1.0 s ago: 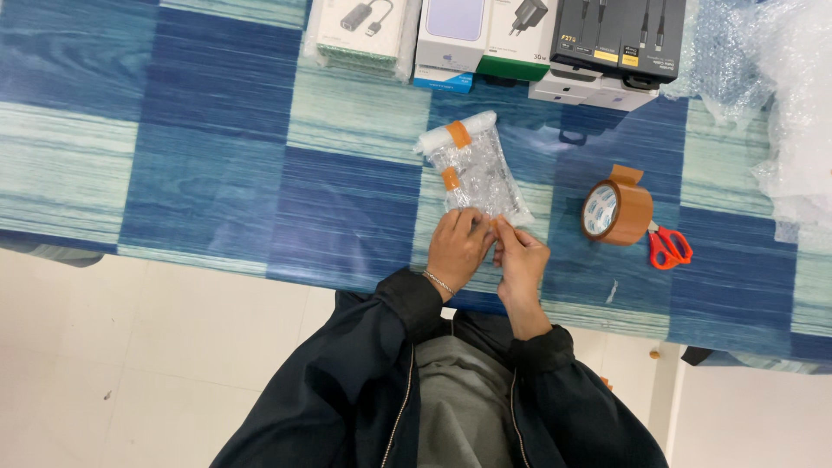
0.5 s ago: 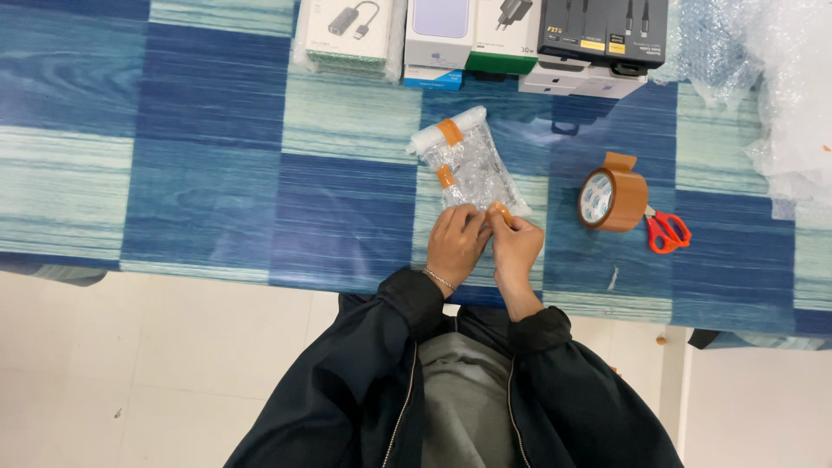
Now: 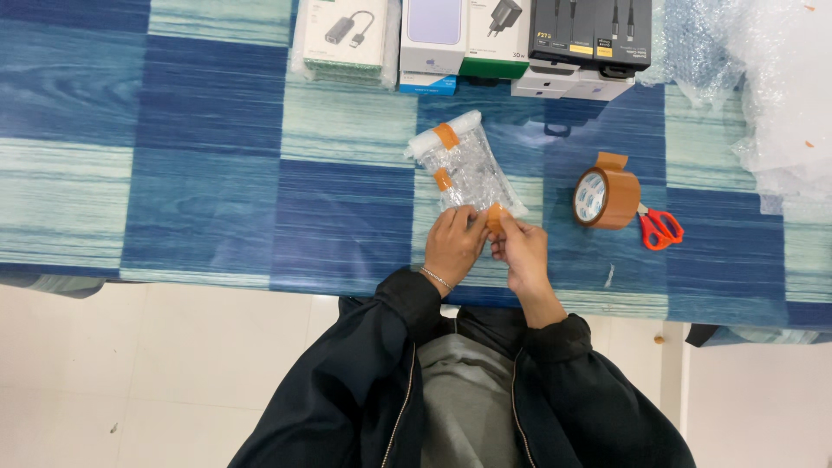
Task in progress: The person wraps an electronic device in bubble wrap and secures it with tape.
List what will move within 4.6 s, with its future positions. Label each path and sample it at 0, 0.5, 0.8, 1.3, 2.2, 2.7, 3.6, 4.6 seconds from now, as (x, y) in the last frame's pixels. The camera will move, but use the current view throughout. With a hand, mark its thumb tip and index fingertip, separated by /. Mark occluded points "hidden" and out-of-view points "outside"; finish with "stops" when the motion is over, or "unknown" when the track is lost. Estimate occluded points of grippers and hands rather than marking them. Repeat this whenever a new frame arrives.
bubble-wrapped black box with orange tape: (465, 173) (463, 171) (464, 172) (464, 173) (464, 172) (463, 172) (473, 209) (457, 218)
left hand: (489, 225)/(486, 215) (491, 223)/(484, 214) (491, 223)/(485, 213) (491, 224)/(483, 213) (494, 225)/(481, 216) (484, 235)/(483, 212) (471, 221)/(459, 189) (467, 220)/(457, 186)
right hand: (502, 213)/(492, 227) (513, 218)/(509, 231) (496, 215)/(503, 225) (506, 222)/(499, 232) (511, 224)/(498, 212) (507, 212)/(502, 207) (524, 201)/(511, 189) (464, 238)/(465, 197)

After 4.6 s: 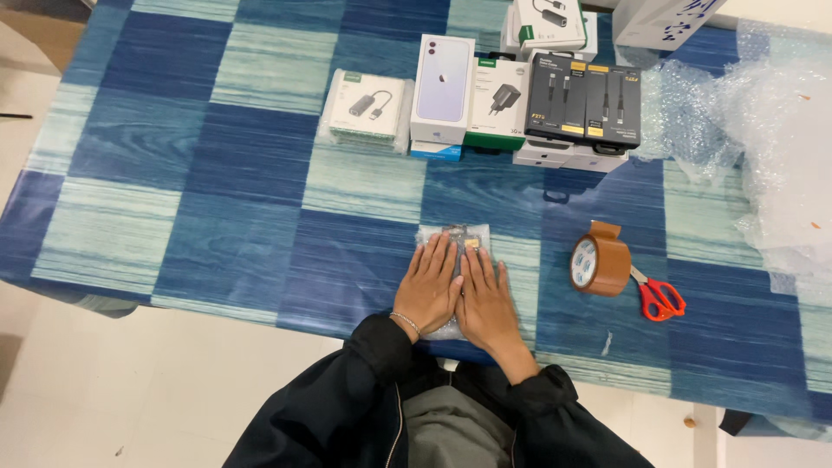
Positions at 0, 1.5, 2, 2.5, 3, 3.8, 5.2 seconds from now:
bubble-wrapped black box with orange tape: (454, 276) (453, 281) (440, 265) (423, 263) (419, 262) (459, 271) (427, 256)
left hand: (462, 279)/(455, 246) (437, 271)/(436, 259) (433, 277)/(443, 271) (432, 274)/(454, 276) (424, 272)/(446, 279) (407, 267)/(379, 235) (430, 276)/(417, 256)
right hand: (459, 295)/(462, 257) (472, 315)/(466, 299) (431, 330)/(448, 297) (432, 334)/(434, 306) (432, 335)/(435, 303) (485, 318)/(492, 292) (469, 293)/(470, 272)

